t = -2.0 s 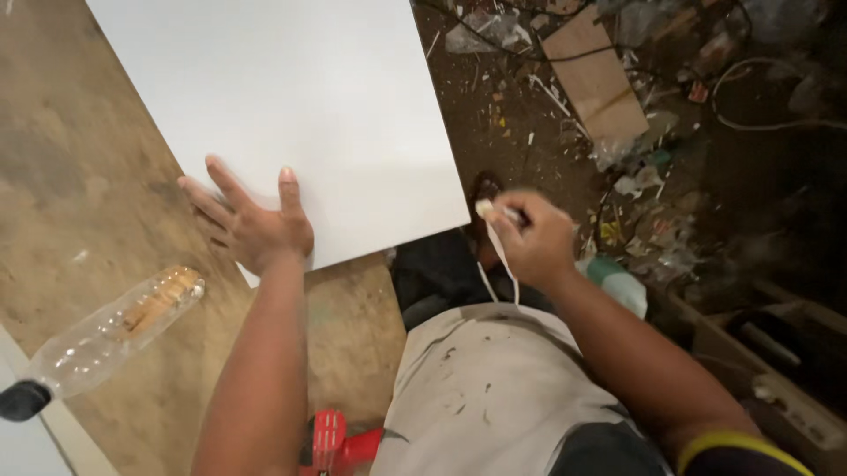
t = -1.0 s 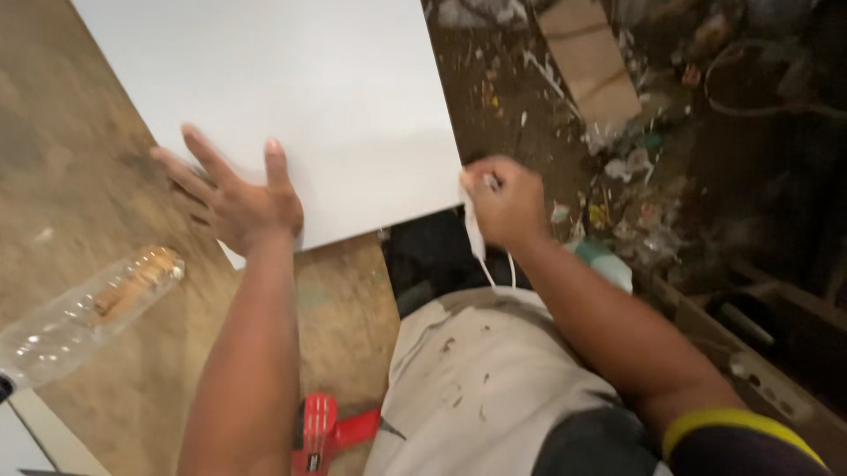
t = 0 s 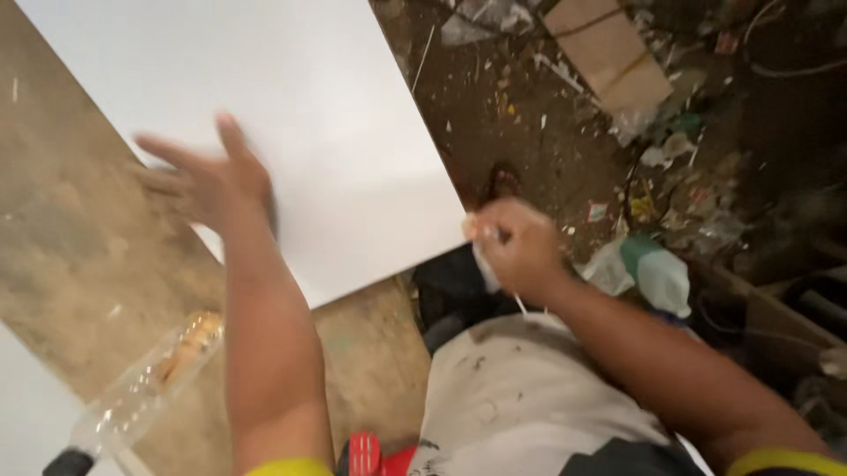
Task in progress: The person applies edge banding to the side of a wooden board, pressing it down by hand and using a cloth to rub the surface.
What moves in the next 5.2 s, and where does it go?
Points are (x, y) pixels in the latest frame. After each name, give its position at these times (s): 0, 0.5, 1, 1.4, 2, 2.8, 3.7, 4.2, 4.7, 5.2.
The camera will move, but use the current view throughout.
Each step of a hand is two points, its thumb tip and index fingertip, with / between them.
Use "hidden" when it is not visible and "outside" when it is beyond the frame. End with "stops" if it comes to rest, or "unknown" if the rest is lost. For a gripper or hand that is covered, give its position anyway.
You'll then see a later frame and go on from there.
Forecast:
white and wood-grain laminated board: (265, 112) (271, 101) (272, 103) (284, 109) (259, 74) (225, 40) (217, 35) (226, 32) (227, 33) (241, 43)
small white cloth: (479, 249) (408, 62) (435, 98) (472, 179) (444, 138) outside outside outside outside (430, 74)
left hand: (218, 111)/(134, 139) (206, 45)/(110, 47) (313, 201)/(234, 192) (351, 240)/(291, 217) (172, 29)/(79, 62) (158, 6)/(56, 36) (155, 1)/(60, 34) (160, 2)/(68, 39) (158, 2)/(65, 40) (169, 8)/(70, 38)
right hand: (484, 221)/(478, 217) (407, 64)/(411, 63) (434, 100)/(435, 87) (468, 168)/(469, 156) (435, 122)/(444, 120) outside outside outside outside (418, 59)/(431, 68)

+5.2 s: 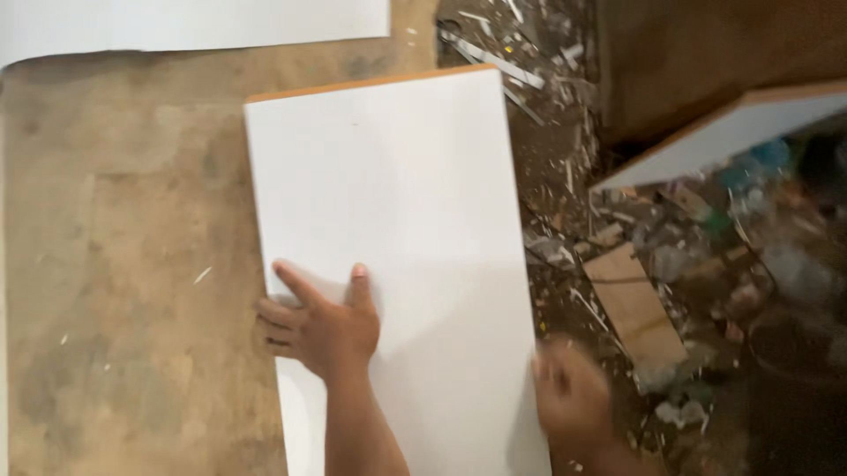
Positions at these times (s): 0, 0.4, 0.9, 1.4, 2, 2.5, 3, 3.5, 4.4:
white and wood-grain laminated board: (404, 304) (405, 305) (401, 294) (408, 303) (421, 359) (434, 408) (406, 392) (403, 407) (405, 415)
small white cloth: (545, 368) (503, 70) (474, 154) (509, 157) (558, 161) (599, 275) (481, 236) (437, 234) (353, 212)
left hand: (362, 269)/(274, 267) (367, 268)/(278, 263) (348, 267)/(277, 262) (359, 296)/(291, 289) outside (341, 305)/(288, 341) (332, 295)/(283, 332) stops
right hand: (539, 355)/(545, 360) (504, 67)/(501, 74) (431, 186)/(424, 178) (419, 90)/(414, 86) (548, 155)/(536, 157) (594, 267)/(589, 272) (474, 235)/(485, 246) (415, 225)/(424, 231) (349, 210)/(351, 214)

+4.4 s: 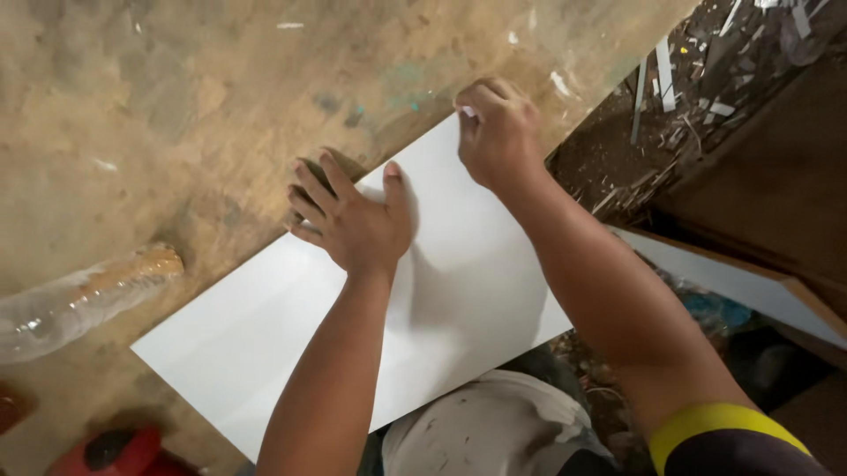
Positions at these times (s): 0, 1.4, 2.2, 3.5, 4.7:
white and wood-grain laminated board: (371, 297) (362, 283) outside (354, 319) (329, 326)
small white cloth: (467, 114) (562, 360) (469, 449) outside outside
left hand: (395, 168)/(324, 156) (368, 426)/(324, 384) outside (252, 325)/(254, 300) (352, 441)/(371, 407)
right hand: (466, 108)/(465, 114) (578, 314)/(563, 319) (479, 418)/(480, 431) (406, 461)/(422, 443) outside

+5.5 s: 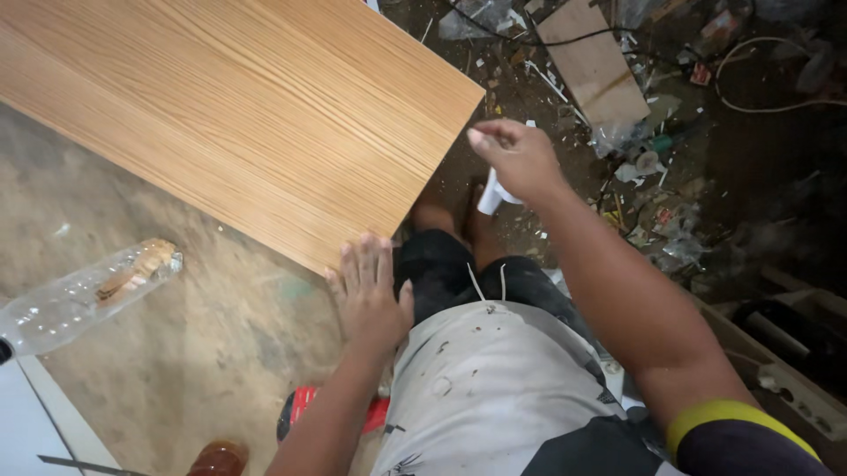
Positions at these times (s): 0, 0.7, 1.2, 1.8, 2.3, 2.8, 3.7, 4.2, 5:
white and wood-grain laminated board: (265, 99) (233, 61) (229, 50) (212, 23) (205, 14) (262, 99) (266, 99) (298, 123) (287, 88)
small white cloth: (495, 192) (478, 44) (434, 117) outside outside (405, 199) (416, 182) (463, 191) (519, 201)
left hand: (410, 288)/(385, 241) (305, 102)/(240, 62) (305, 102)/(241, 61) (310, 105)/(243, 65) (309, 104)/(243, 65) (313, 101)/(244, 62) (312, 98)/(241, 59) (311, 100)/(246, 68) (398, 209)/(363, 168)
right hand: (471, 140)/(475, 136) (473, 20)/(480, 2) (430, 103)/(428, 116) outside outside (396, 191)/(396, 198) (407, 169)/(409, 171) (471, 24)/(467, 35) (500, 168)/(506, 160)

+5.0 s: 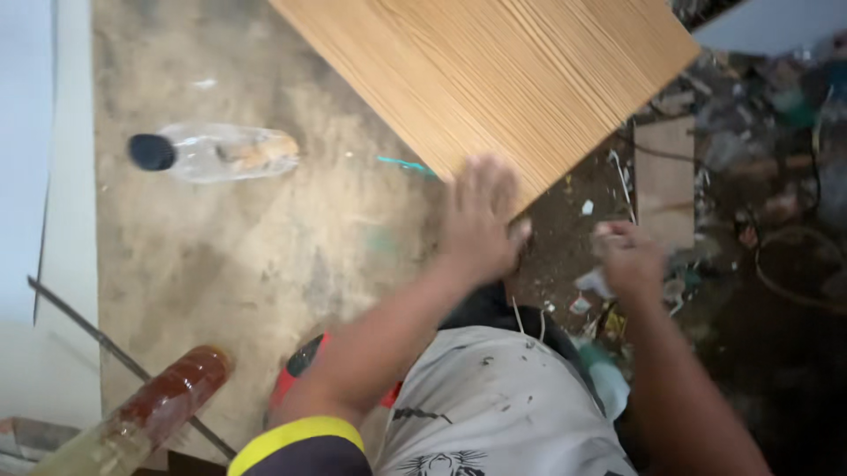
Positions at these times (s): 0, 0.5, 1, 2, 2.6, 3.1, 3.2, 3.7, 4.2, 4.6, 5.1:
white and wood-grain laminated board: (496, 73) (428, 3) (439, 83) (465, 91) (476, 90) (468, 104) (472, 103) (463, 93) (446, 87) (456, 104) (455, 138)
small white cloth: (600, 264) (692, 101) (608, 284) (599, 119) (601, 122) (544, 120) (504, 122) (421, 108) (441, 193) (441, 220) (530, 221)
left hand: (526, 219)/(514, 170) (427, 141)/(371, 130) (400, 169)/(332, 164) (422, 55)/(364, 14) (437, 191)/(377, 160) (432, 245)/(383, 214) (434, 247)/(384, 214) (372, 218)/(343, 196) (366, 212)/(339, 190) (410, 227)/(380, 193) (423, 144)/(363, 101)
right hand: (599, 228)/(604, 224) (672, 30)/(677, 21) (577, 266)/(572, 246) (568, 66)/(574, 67) (579, 61)/(588, 80) (540, 111)/(535, 102) (501, 123)/(496, 111) (408, 143)/(402, 139) (407, 190)/(398, 183) (433, 217)/(413, 205) (539, 233)/(524, 215)

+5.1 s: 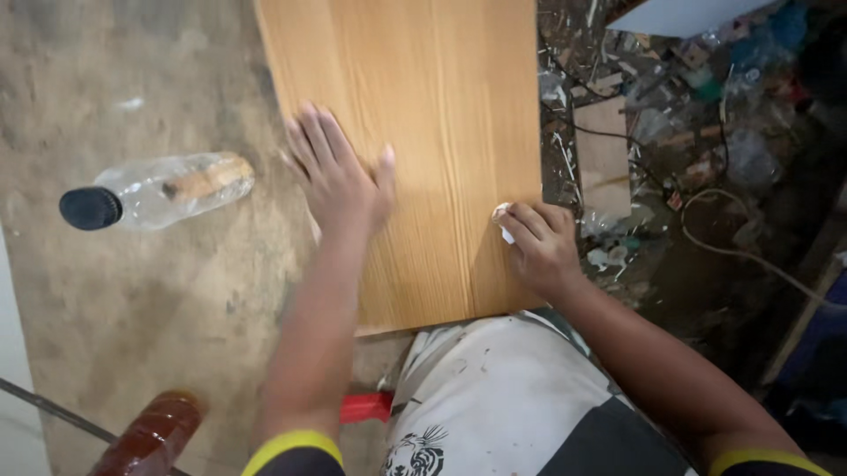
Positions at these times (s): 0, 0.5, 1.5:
white and wood-grain laminated board: (423, 145) (410, 122) (445, 168)
small white cloth: (504, 222) (534, 245) hidden
left hand: (391, 153)/(323, 112) (488, 255)/(455, 202) (312, 262)/(300, 225)
right hand: (514, 232)/(499, 216) (547, 256)/(534, 239) (521, 179)/(559, 143)

